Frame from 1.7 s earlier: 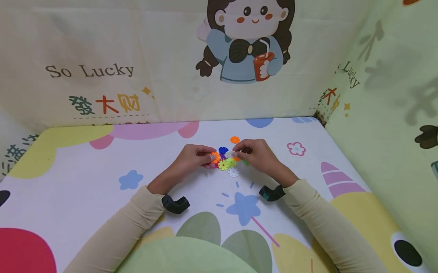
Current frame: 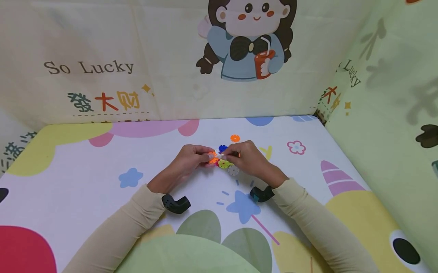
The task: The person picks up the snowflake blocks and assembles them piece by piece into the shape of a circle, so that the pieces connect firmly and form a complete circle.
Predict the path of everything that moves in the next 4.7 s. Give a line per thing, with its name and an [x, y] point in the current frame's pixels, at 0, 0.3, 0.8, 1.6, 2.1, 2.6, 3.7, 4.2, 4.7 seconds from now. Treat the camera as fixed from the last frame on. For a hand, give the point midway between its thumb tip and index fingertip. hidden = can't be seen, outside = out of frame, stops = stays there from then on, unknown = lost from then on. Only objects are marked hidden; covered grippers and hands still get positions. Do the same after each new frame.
orange snowflake block: [214, 158] [216, 159] [213, 159] [210, 158] hidden hidden hidden [204, 153] [204, 154]
white snowflake block: [221, 156] [222, 156] [219, 156] [213, 152] [214, 154] [214, 154] [215, 153] hidden hidden
yellow snowflake block: [224, 164] [224, 164] [224, 164] [225, 159] [226, 156] [225, 153] stops
right hand: [223, 160] [224, 157] [226, 159] [226, 163] [228, 156] [228, 152] stops

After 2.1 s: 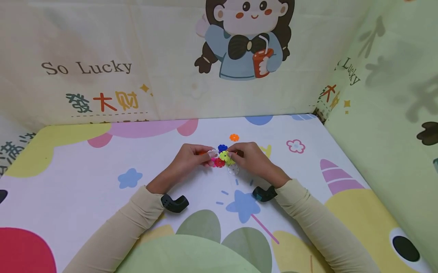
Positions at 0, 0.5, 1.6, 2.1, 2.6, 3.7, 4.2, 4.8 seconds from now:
orange snowflake block: hidden hidden hidden [203, 153] [203, 153] [199, 162] stops
yellow snowflake block: [224, 155] [224, 152] [222, 152] [220, 152] [221, 153] [212, 149] [211, 150] [213, 153]
right hand: [227, 155] [227, 151] [226, 151] [223, 152] [224, 152] [237, 151] [237, 153] [236, 156]

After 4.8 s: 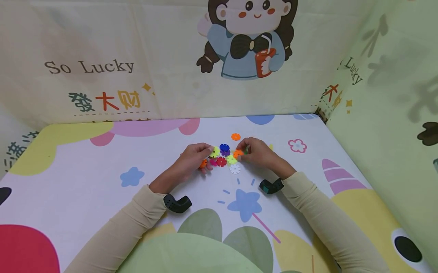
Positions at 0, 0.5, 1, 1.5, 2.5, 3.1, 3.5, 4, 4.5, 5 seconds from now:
orange snowflake block: [203, 164] [202, 165] [202, 165] [204, 167] [205, 171] [204, 170] [203, 166] [201, 170] [201, 173] [203, 174]
yellow snowflake block: [215, 152] [214, 153] [213, 152] [214, 154] [213, 156] [213, 155] [211, 152] [208, 156] stops
orange snowflake block: [237, 154] [236, 152] [231, 149] [224, 152] [220, 155] [218, 154] [219, 152] [212, 154] [209, 155] hidden
right hand: [238, 155] [239, 152] [233, 150] [227, 153] [223, 157] [221, 157] [221, 153] [231, 156] [230, 158] [234, 160]

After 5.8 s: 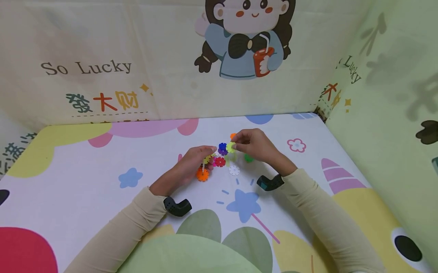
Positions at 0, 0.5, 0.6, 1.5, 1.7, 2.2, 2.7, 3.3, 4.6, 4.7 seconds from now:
yellow snowflake block: [231, 147] [226, 145] [224, 144] [224, 149] [223, 149] [221, 152] [221, 150] [221, 152] [216, 151] [214, 150]
right hand: [232, 146] [227, 143] [225, 143] [226, 147] [226, 148] [223, 150] [223, 148] stops

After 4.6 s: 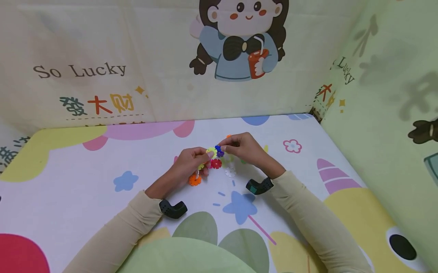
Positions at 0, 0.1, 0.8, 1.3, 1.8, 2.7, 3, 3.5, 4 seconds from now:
orange snowflake block: [195, 180] [195, 179] [197, 185] [193, 184] [191, 184] stops
blue snowflake block: [219, 149] [219, 149] [219, 148] [220, 150] [220, 147] [216, 155] [215, 155] [213, 156] [212, 158]
right hand: [220, 148] [220, 147] [219, 147] [220, 150] [223, 148] [219, 157] [218, 157] [215, 159] [215, 161]

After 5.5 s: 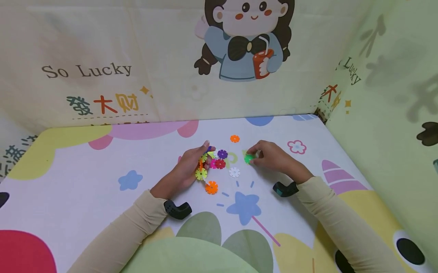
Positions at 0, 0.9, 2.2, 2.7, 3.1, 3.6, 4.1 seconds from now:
orange snowflake block: [211, 187] [212, 191] [212, 195] [212, 196] [210, 196] stops
blue snowflake block: [209, 149] [210, 157] [218, 155] hidden hidden hidden hidden
green snowflake block: [249, 158] [248, 159] [228, 151] [224, 153] stops
left hand: [211, 147] [215, 153] [218, 157] stops
right hand: [250, 158] [251, 157] [231, 150] [228, 151] stops

